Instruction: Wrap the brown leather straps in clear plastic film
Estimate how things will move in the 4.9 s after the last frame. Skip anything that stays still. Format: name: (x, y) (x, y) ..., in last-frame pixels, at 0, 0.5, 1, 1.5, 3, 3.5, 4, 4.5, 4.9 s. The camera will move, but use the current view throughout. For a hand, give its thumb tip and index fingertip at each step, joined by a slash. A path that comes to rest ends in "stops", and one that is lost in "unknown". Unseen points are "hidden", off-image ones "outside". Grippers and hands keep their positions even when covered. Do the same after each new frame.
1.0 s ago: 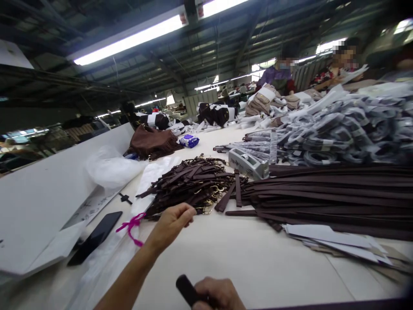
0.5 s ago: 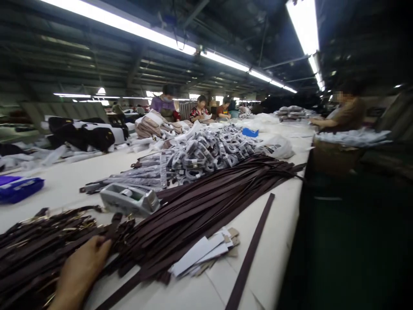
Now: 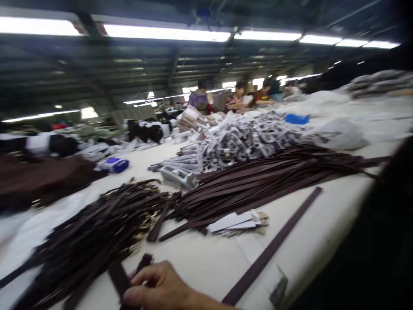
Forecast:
long brown leather strap: (265, 257) outside outside outside outside (237, 298) (241, 298) outside outside
right hand: (121, 296)/(122, 307) outside outside outside (173, 235)/(156, 240) (175, 265)/(171, 262) (177, 262)/(174, 256) outside (163, 265)/(166, 263)

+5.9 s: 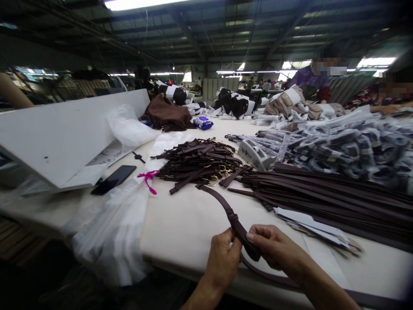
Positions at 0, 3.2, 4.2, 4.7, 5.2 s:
long brown leather strap: (287, 282) (242, 302) hidden hidden hidden
short brown strap with gold buckle: (223, 203) (198, 251) hidden hidden hidden
clear plastic sleeve: hidden (175, 298) (212, 290) (219, 299) outside
left hand: (243, 233)/(248, 244) (170, 304)/(171, 264) (219, 282)/(213, 290) (225, 297)/(221, 299) outside
right hand: (245, 234)/(256, 246) (209, 282)/(208, 272) unknown

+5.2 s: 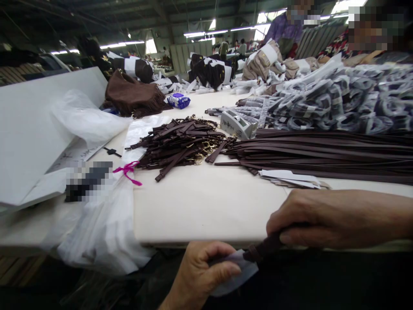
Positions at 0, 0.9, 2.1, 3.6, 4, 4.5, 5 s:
long brown leather strap: hidden (242, 249) (247, 255) (228, 266) (235, 248) (201, 241) (118, 242)
clear plastic sleeve: (234, 272) (232, 253) (221, 264) (223, 268) (207, 269) (120, 295) outside
left hand: (240, 269)/(237, 267) (229, 247)/(233, 254) (221, 249)/(221, 261) (241, 285)/(236, 281) (231, 277)/(225, 276) (166, 259)/(159, 252) (115, 284)/(114, 252)

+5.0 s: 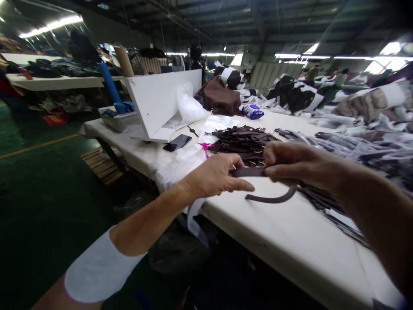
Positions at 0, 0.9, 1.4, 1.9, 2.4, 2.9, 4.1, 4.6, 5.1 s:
long brown leather strap: (258, 173) (247, 208) (256, 203) (259, 198) (254, 200) (242, 197) (249, 198) (232, 163) (209, 160)
clear plastic sleeve: (196, 217) (236, 227) (231, 211) (231, 208) (238, 208) (242, 204) (249, 198) (232, 163) (209, 160)
left hand: (257, 190)/(245, 178) (262, 232)/(246, 223) (250, 225)/(233, 217) (249, 218)/(234, 214) (257, 216)/(240, 212) (252, 182)/(248, 182) (249, 146)/(255, 141) (238, 133)/(252, 173) (232, 75)/(226, 99)
right hand: (270, 170)/(274, 165) (256, 205)/(260, 196) (279, 202)/(275, 195) (288, 196)/(278, 185) (278, 196)/(265, 181) (256, 174)/(246, 171) unknown

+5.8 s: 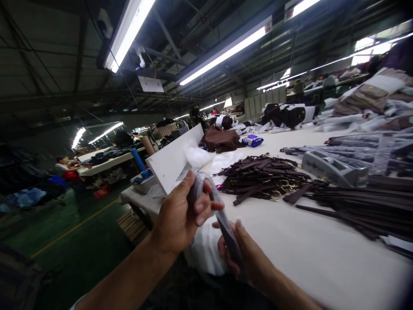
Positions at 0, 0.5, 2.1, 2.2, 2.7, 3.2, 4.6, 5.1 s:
long brown leather strap: (213, 202) (232, 218) (253, 237) (259, 244) (269, 253) (299, 273) (290, 243) hidden
clear plastic sleeve: (213, 202) (232, 218) (253, 237) (259, 244) (269, 253) (299, 273) (290, 243) hidden
left hand: (196, 176)/(213, 191) (236, 214)/(238, 217) (263, 238)/(266, 251) (274, 263)/(269, 264) (286, 280)/(277, 273) outside/(295, 293) unknown
right hand: (229, 229)/(216, 237) (267, 249)/(266, 286) (261, 273)/(255, 308) (268, 268)/(266, 302) (310, 275)/(304, 256) (319, 282)/(307, 275) (318, 272)/(321, 274) outside

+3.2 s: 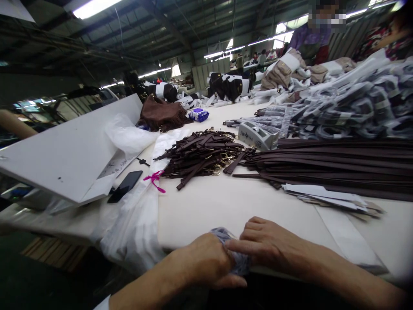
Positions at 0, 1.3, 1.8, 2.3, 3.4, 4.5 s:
long brown leather strap: (230, 250) (225, 220) hidden hidden (214, 217) (223, 224)
clear plastic sleeve: (230, 250) (225, 220) hidden hidden (215, 213) (223, 224)
white and tan paper strip: hidden hidden (301, 185) (299, 184) (222, 223) (225, 217)
right hand: (243, 256)/(235, 252) (244, 238)/(246, 240) (312, 187)/(305, 182) (322, 191)/(310, 184) (239, 238)/(226, 226) (234, 226)/(229, 227)

